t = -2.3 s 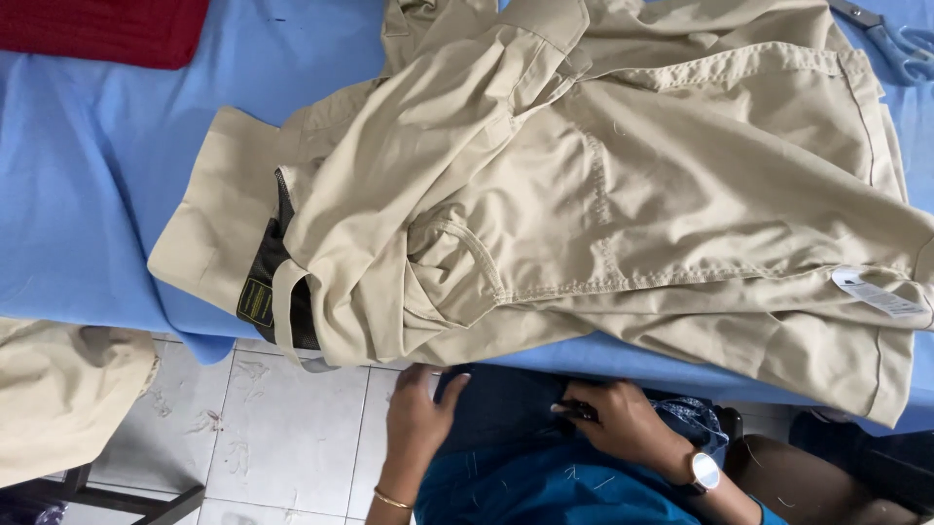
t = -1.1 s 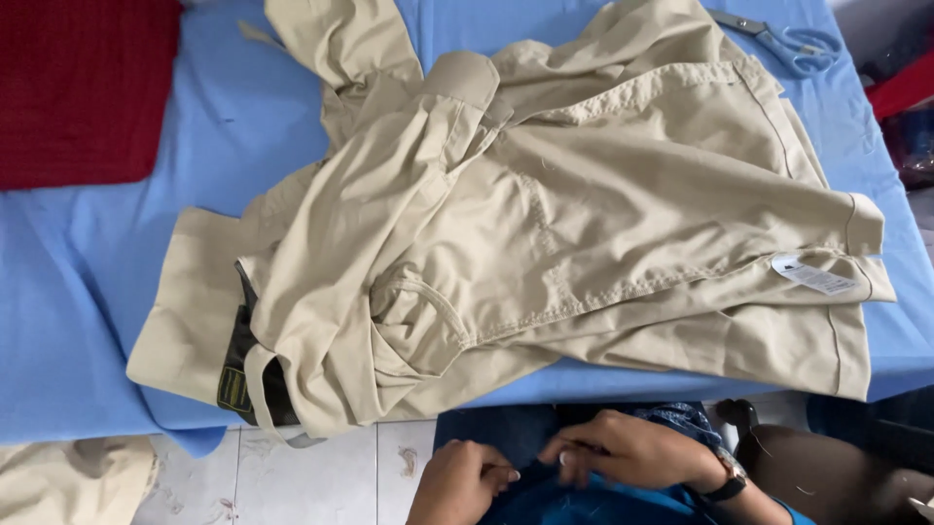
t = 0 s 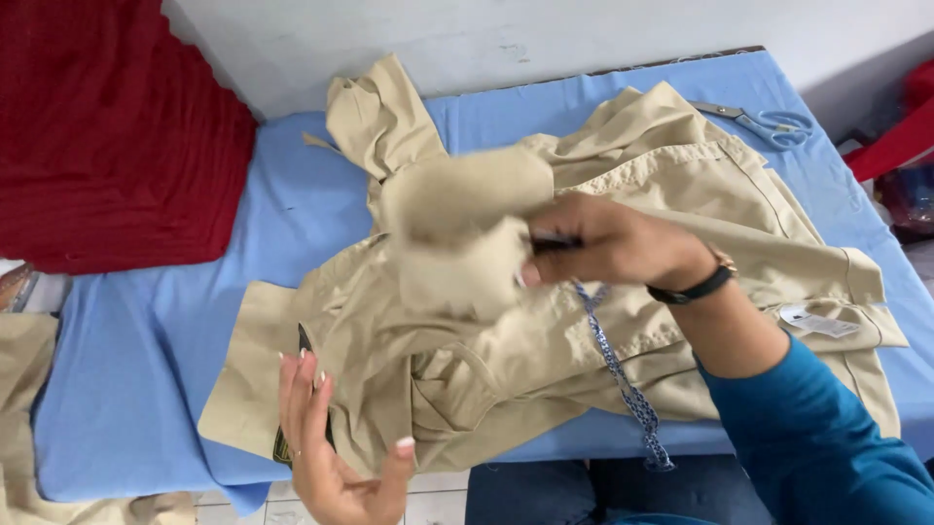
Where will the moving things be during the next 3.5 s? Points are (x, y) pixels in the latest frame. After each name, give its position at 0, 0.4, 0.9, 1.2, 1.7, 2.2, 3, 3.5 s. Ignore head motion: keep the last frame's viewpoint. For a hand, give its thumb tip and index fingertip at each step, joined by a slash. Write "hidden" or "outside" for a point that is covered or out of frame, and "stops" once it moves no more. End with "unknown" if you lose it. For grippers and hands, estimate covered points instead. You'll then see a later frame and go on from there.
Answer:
khaki long-sleeved shirt: (540, 303) (524, 284) stops
black thread snips with patterned cord: (552, 244) (510, 329) (510, 349) (512, 350) (509, 361) (483, 383) (484, 392) (521, 361)
left hand: (406, 439)/(326, 384) (458, 383)/(430, 426) (448, 383)/(443, 371) (384, 420)/(396, 414) (447, 431)/(432, 410) (454, 411)/(452, 397) (467, 415)/(469, 404) (460, 437)/(468, 457)
right hand: (521, 274)/(558, 280) (485, 356)/(507, 355) (488, 377)/(494, 377) (488, 380)/(495, 377) (478, 390)/(478, 373) (481, 400)/(479, 371) (484, 398)/(487, 392) (502, 398)/(482, 377)

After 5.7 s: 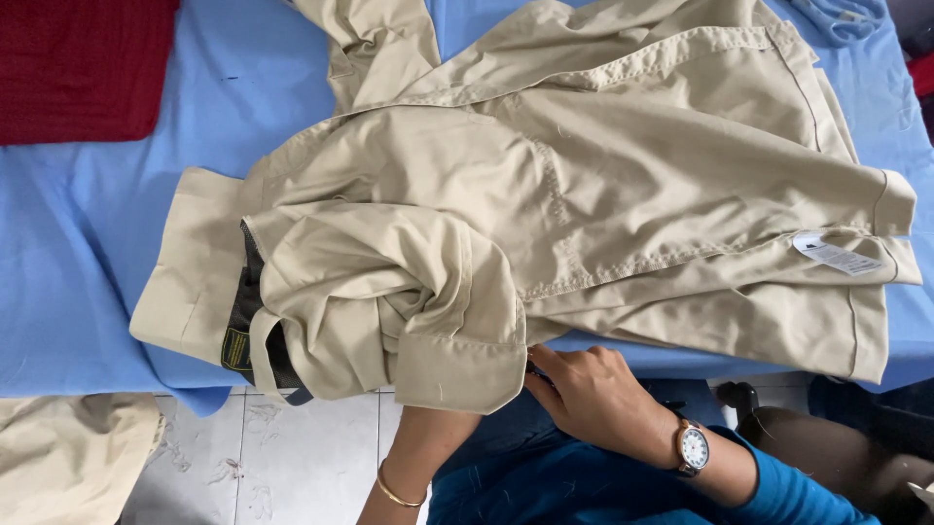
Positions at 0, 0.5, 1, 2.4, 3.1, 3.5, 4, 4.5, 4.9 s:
black thread snips with patterned cord: (536, 370) (532, 371) (543, 394) (551, 388) (539, 337) (556, 384) (573, 390) (555, 384) (547, 382)
right hand: (528, 378)/(539, 368) (527, 380)/(525, 360) (540, 412)/(547, 399) (534, 401)/(528, 378) (520, 355)/(518, 348) (561, 400)/(553, 374) (564, 405)/(547, 393) (560, 395)/(550, 386) (552, 396)/(538, 387)

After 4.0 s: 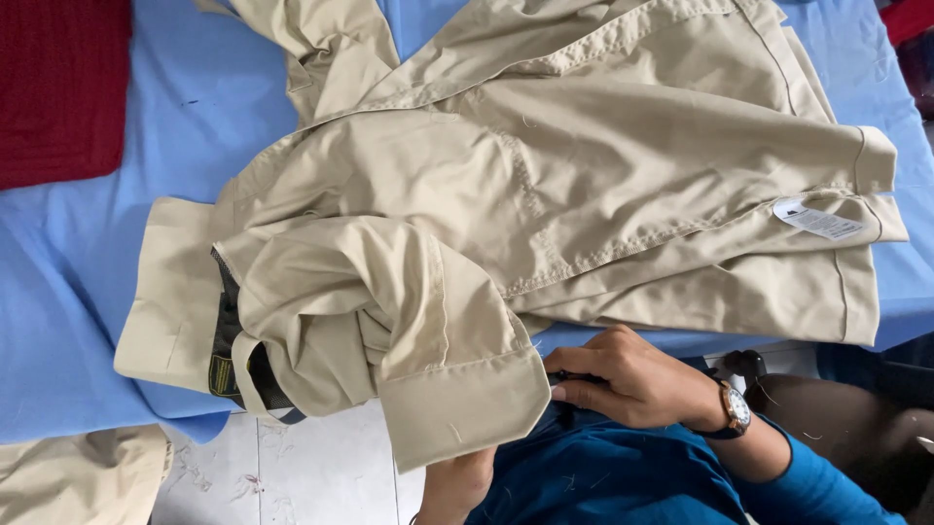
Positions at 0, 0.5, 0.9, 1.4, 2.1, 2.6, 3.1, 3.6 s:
black thread snips with patterned cord: (562, 379) (544, 375) (535, 374) (507, 353) (496, 378) (496, 376) (499, 368) (507, 367)
left hand: (512, 411)/(495, 381) (507, 400)/(506, 377) (492, 398)/(480, 363) (526, 467)/(485, 506) (457, 387)/(463, 374) (461, 375)/(476, 366) (462, 371)/(484, 356) (462, 369)/(484, 350)
right hand: (552, 395)/(537, 384) (548, 386)/(539, 377) (541, 387)/(529, 379) (516, 363)/(489, 354) (499, 396)/(494, 367) (500, 390)/(500, 360) (503, 381)/(499, 357) (506, 379)/(504, 354)

